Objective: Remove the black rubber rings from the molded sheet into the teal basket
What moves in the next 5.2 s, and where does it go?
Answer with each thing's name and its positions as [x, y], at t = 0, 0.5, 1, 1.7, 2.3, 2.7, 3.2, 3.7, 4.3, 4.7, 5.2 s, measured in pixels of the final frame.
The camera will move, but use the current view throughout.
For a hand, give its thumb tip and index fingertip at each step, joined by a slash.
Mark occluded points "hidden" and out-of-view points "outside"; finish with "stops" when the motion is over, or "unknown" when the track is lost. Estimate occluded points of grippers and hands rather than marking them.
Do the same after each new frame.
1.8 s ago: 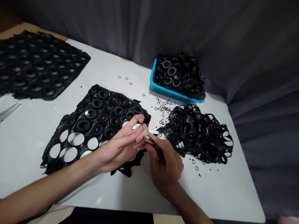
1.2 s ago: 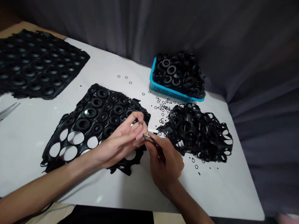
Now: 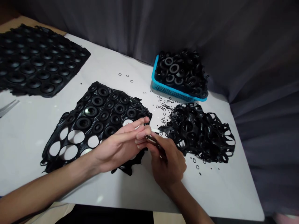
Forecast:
red-handled metal nippers: [156, 144] [157, 144] [172, 135] [96, 127] hidden hidden hidden hidden hidden hidden hidden
white craft knife: [155, 131] [155, 131] [155, 131] [155, 131] [144, 135] [158, 122] [185, 141] [171, 143] [161, 138] [163, 131] [163, 130]
black molded rubber sheet with holes: [96, 128] [96, 128] [96, 128] [96, 128] [96, 128] [96, 128] [105, 143] [107, 137] [107, 135] [105, 137] [103, 140]
left hand: [148, 130]/[148, 125] [148, 128]/[147, 127] [140, 115]/[136, 116] [92, 115]/[98, 131] unknown
right hand: [150, 143]/[149, 133] [150, 143]/[150, 133] [165, 134]/[164, 127] [144, 138]/[141, 130] [147, 132]/[145, 131] [159, 124]/[156, 124] [170, 123]/[154, 124] [153, 124]/[149, 122] [152, 120]/[148, 117] [159, 116]/[156, 117] [155, 116]/[155, 113]

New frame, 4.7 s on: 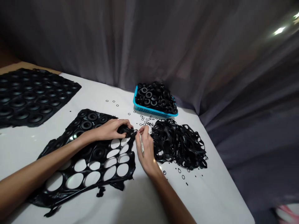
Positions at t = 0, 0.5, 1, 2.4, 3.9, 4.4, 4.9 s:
white craft knife: [142, 143] [144, 143] [147, 145] [169, 117] [149, 143] stops
left hand: [126, 133]/[131, 128] [125, 135]/[132, 135] [122, 132]/[128, 134] [127, 122]/[129, 120] [131, 127]/[129, 125] [131, 126]/[129, 125] [132, 129]/[128, 126]
right hand: [140, 132]/[138, 133] [137, 132]/[138, 129] [140, 133]/[140, 131] [172, 111]/[170, 109] [139, 132]/[137, 131] [136, 133]/[133, 131] [136, 134]/[133, 131]

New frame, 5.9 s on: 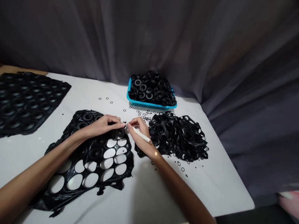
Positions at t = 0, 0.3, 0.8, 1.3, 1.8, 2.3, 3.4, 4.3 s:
white craft knife: [140, 134] [142, 137] [126, 143] [165, 134] [146, 79] [136, 71] [135, 138] [140, 119]
black rubber ring: [120, 132] [122, 129] [126, 129] [161, 120] hidden hidden hidden hidden
left hand: [126, 126]/[122, 132] [126, 121]/[127, 126] [127, 120]/[126, 125] [123, 115]/[122, 120] [117, 120]/[113, 118] [117, 121]/[115, 121] [118, 123]/[118, 121] [118, 115]/[115, 124]
right hand: [131, 124]/[131, 125] [136, 121]/[136, 123] [124, 129]/[129, 137] [163, 120]/[164, 133] [147, 73]/[149, 80] [140, 65]/[142, 68] [125, 125]/[123, 126] [128, 114]/[126, 115]

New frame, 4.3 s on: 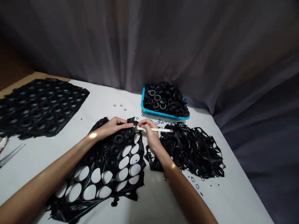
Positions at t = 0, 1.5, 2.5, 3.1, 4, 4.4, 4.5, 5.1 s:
white craft knife: [155, 129] [131, 141] [160, 93] [161, 79] [178, 104] [151, 154] [151, 151] [147, 151]
black molded rubber sheet with holes: [104, 166] [103, 167] [104, 165] [107, 159] [114, 151] [103, 164] stops
left hand: [134, 125]/[130, 132] [133, 125]/[127, 131] [135, 132]/[126, 138] [126, 145]/[128, 138] [132, 136]/[132, 130] [132, 135]/[133, 131] [133, 135]/[133, 132] [133, 134]/[130, 133]
right hand: [143, 124]/[141, 125] [129, 134]/[132, 132] [166, 88]/[164, 85] [167, 77]/[164, 76] [170, 92]/[156, 101] [138, 139]/[138, 139] [138, 139]/[137, 137] [137, 137]/[136, 136]

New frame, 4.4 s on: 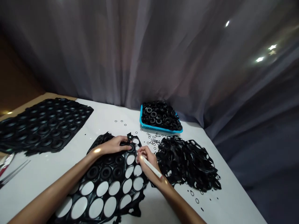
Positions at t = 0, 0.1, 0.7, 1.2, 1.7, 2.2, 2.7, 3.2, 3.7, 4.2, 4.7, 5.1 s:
white craft knife: [150, 166] [150, 164] [147, 164] [145, 156] [135, 165] [128, 163] [134, 159] [128, 165] [151, 174] [182, 116] [178, 110] [179, 113]
black molded rubber sheet with holes: [105, 179] [105, 177] [105, 179] [105, 178] [105, 178] [109, 174] [106, 177] [105, 179] [105, 179] [112, 173] [114, 169] [111, 171]
black rubber ring: hidden hidden [132, 147] [131, 145] [136, 147] [131, 146] [136, 148] [132, 149] [153, 156] hidden hidden hidden
left hand: [133, 148]/[133, 145] [133, 148]/[133, 145] [133, 147]/[131, 146] [134, 151]/[134, 153] [135, 145]/[134, 150] [135, 141]/[131, 146] [134, 143]/[131, 147] [134, 143]/[125, 146] [132, 143]/[131, 143] stops
right hand: [138, 152]/[138, 151] [138, 151]/[137, 150] [137, 149]/[136, 149] [139, 145]/[139, 147] [138, 147]/[138, 146] [132, 151]/[132, 156] [136, 148]/[137, 151] [129, 153]/[132, 155] [151, 156]/[150, 156] [184, 113]/[182, 116] [176, 113]/[178, 113] [178, 113]/[180, 112]

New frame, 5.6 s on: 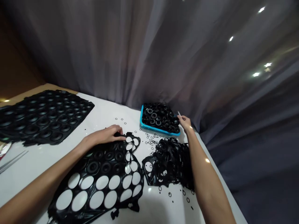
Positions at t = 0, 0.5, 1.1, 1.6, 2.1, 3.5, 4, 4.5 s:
white craft knife: [180, 116] [180, 116] [196, 118] [145, 168] [140, 187] [126, 181] [131, 183] [129, 182]
left hand: [126, 139]/[121, 136] [125, 142]/[118, 134] [125, 136]/[120, 129] [119, 164]/[120, 160] [117, 171]/[120, 165] [115, 161]/[120, 156] [117, 162]/[121, 162] [116, 162]/[121, 161]
right hand: [177, 114]/[178, 117] [177, 115]/[177, 117] [191, 116]/[186, 117] [132, 161]/[127, 166] [124, 169]/[124, 168] [126, 161]/[123, 161] [126, 162]/[127, 159] [127, 161]/[127, 163]

